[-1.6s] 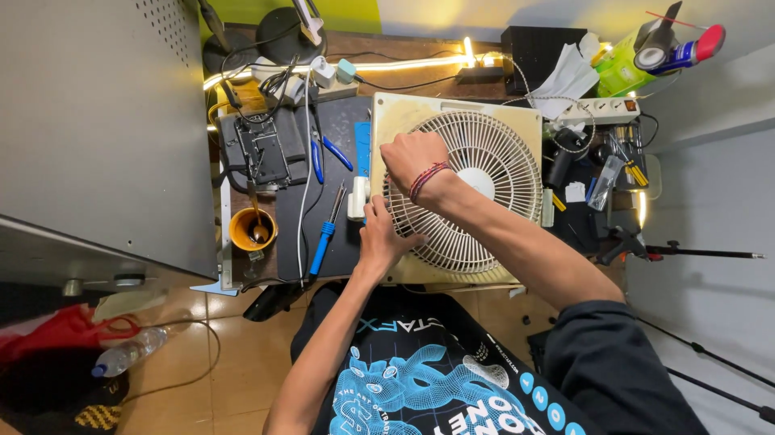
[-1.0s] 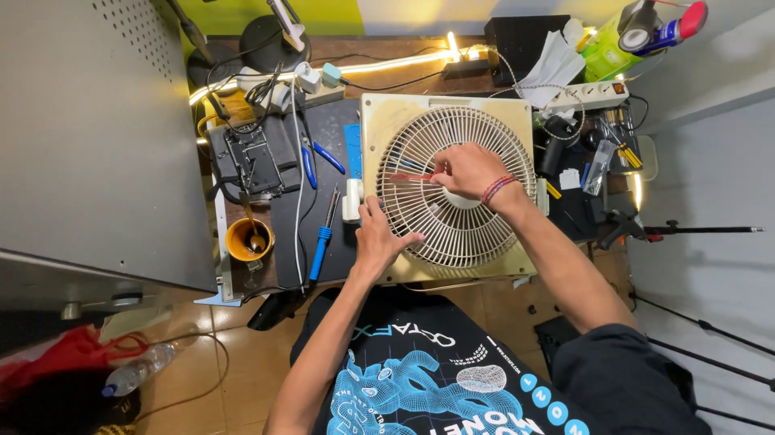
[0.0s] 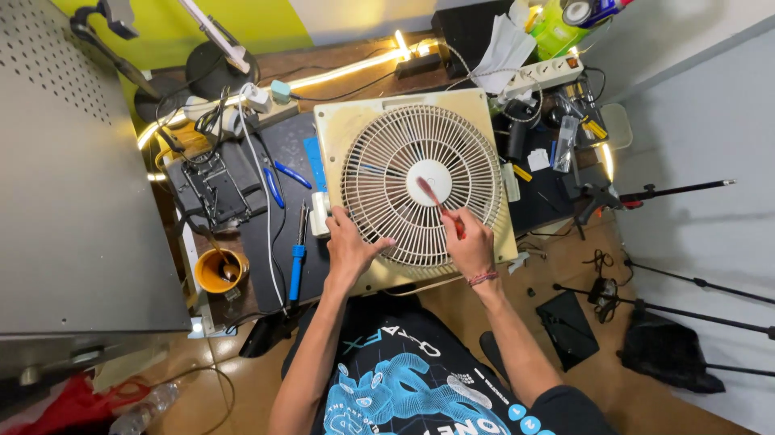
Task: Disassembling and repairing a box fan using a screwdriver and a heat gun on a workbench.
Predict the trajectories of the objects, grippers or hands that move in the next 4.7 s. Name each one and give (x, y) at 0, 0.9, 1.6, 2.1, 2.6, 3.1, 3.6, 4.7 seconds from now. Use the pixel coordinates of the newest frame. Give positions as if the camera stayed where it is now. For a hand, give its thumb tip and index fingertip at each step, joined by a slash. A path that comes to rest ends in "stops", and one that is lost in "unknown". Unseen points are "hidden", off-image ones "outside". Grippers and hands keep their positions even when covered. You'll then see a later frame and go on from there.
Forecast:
red toothbrush: (440, 204) (431, 218) (446, 215) (447, 246) (480, 249) (478, 242) (480, 210) (480, 210)
cream box fan: (415, 190) (424, 180) (427, 191) (440, 226) (443, 234) (441, 234) stops
left hand: (395, 242)/(350, 213) (400, 235)/(360, 169) (396, 241)/(373, 180) (411, 258)/(409, 241) (422, 260)/(417, 243) (430, 262)/(415, 243) stops
right hand: (442, 219)/(448, 221) (435, 229)/(440, 229) (452, 221)/(454, 220) (457, 254)/(460, 250) (484, 256)/(491, 259) (484, 249)/(489, 250) (485, 220)/(490, 222) (486, 218)/(490, 220)

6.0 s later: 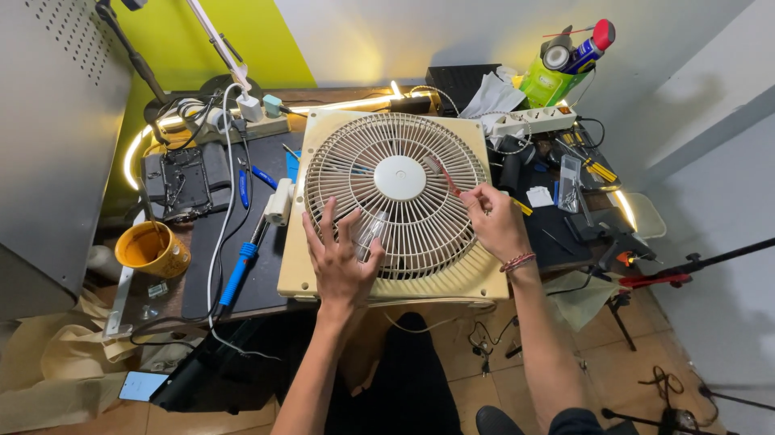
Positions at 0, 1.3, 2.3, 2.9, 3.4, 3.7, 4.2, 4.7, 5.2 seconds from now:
red toothbrush: (452, 184) (436, 181) (412, 181) (443, 169) (406, 157) (391, 136) (410, 168) (411, 207) (411, 205)
left hand: (377, 244)/(359, 215) (387, 193)/(364, 167) (367, 194)/(360, 173) stops
right hand: (460, 194)/(464, 204) (451, 191)/(446, 189) (425, 191)/(424, 186) (453, 182)/(452, 175) (417, 170)/(417, 163) (408, 148)/(405, 143) (423, 179)/(423, 173) (424, 216)/(423, 211) (427, 217)/(427, 211)

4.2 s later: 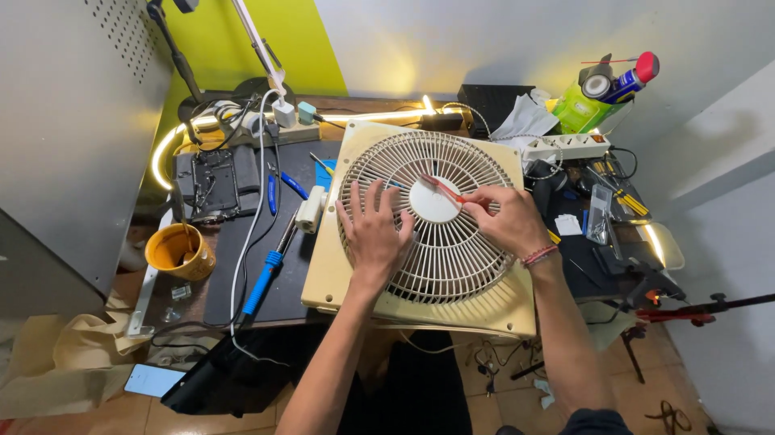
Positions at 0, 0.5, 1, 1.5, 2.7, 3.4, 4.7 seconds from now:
red toothbrush: (451, 193) (449, 233) (448, 231) (469, 243) (495, 218) (497, 168) (482, 171)
right hand: (464, 206)/(464, 200) (462, 244)/(461, 239) (464, 244)/(465, 239) (480, 254)/(480, 246) (521, 219)/(509, 217) (512, 149)/(516, 134) (487, 151)/(486, 145)

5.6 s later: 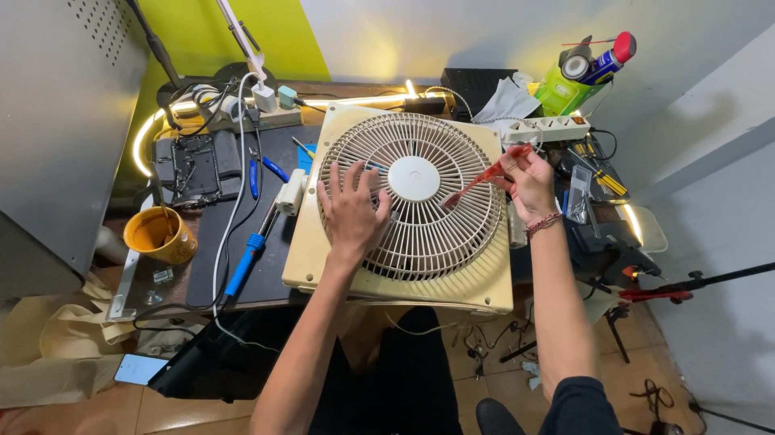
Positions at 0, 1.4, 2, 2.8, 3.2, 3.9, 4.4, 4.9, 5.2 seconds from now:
red toothbrush: (484, 176) (473, 181) (453, 218) (474, 267) (467, 287) (486, 281) (491, 281) (485, 288) (465, 293)
cream box fan: (406, 203) (407, 204) (408, 205) (409, 206) (409, 206) (411, 212) (413, 215) (412, 218) (409, 220)
left hand: (382, 195)/(376, 174) (382, 196)/(378, 176) (382, 195)/(378, 176) (383, 196)/(379, 177) (378, 210)/(377, 194) (420, 273)/(421, 271) (427, 272)/(425, 274) (395, 252)/(390, 258) (397, 278)/(394, 251)
right hand: (504, 153)/(509, 154) (480, 202)/(475, 191) (465, 231)/(456, 222) (484, 279)/(480, 272) (479, 293)/(473, 292) (491, 292)/(488, 283) (498, 292)/(494, 279) (492, 296)/(485, 285) (473, 300)/(468, 292)

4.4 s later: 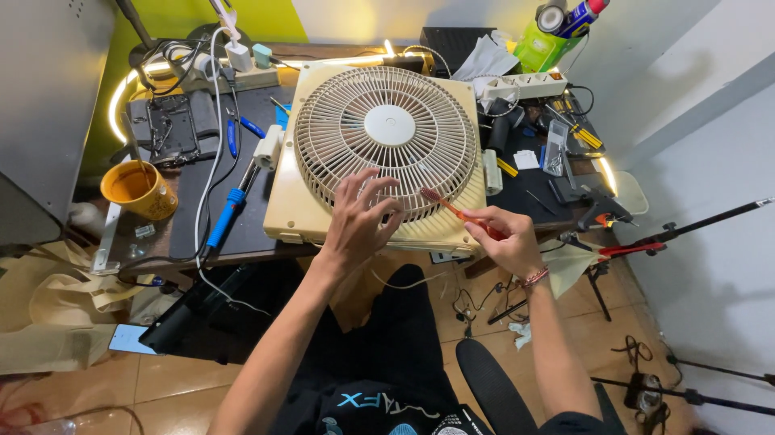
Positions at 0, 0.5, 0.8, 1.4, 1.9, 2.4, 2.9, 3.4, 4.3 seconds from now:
red toothbrush: (459, 214) (452, 219) (435, 225) (409, 204) (405, 192) (393, 192) (384, 208) (375, 205) (354, 224)
cream box fan: (383, 152) (382, 155) (379, 158) (378, 162) (375, 165) (375, 163) (371, 165) (367, 165) (365, 166)
left hand: (399, 209)/(396, 210) (366, 189)/(363, 198) (370, 217)/(365, 189) (367, 220)/(365, 191) (366, 220)/(363, 191) (365, 220)/(363, 192) (365, 226)/(361, 194) (349, 232)/(348, 187) (332, 248)/(347, 189)
right hand: (467, 224)/(462, 211) (460, 227)/(453, 215) (442, 232)/(437, 224) (419, 186)/(422, 195) (420, 169)/(417, 178) (403, 168)/(408, 175) (384, 190)/(394, 194) (379, 184)/(386, 191) (364, 235)/(366, 236)

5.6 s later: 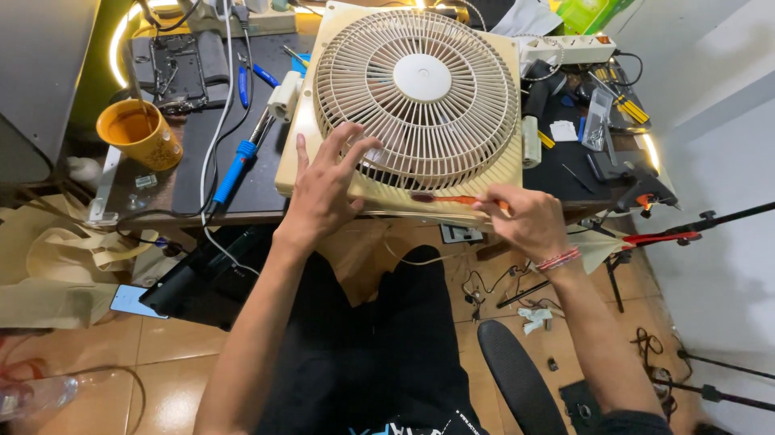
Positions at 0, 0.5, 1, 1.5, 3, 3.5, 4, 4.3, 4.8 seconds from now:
red toothbrush: (460, 199) (456, 197) (495, 189) (471, 197) (519, 181) (553, 159) (525, 175) (523, 146) (506, 162)
cream box fan: (412, 109) (421, 110) (428, 106) (434, 113) (431, 103) (430, 98) (427, 97) (423, 98) (417, 99)
left hand: (352, 202)/(379, 143) (466, 141)/(466, 108) (479, 136)/(473, 111) (483, 148)/(471, 117) (486, 147)/(470, 119) (486, 144)/(469, 116) stops
right hand: (479, 207)/(486, 208) (468, 203)/(475, 206) (509, 186)/(520, 190) (483, 196)/(493, 202) (526, 177)/(532, 175) (568, 170)/(567, 162) (529, 198)/(524, 178) (511, 184)/(508, 165) (487, 210)/(496, 175)

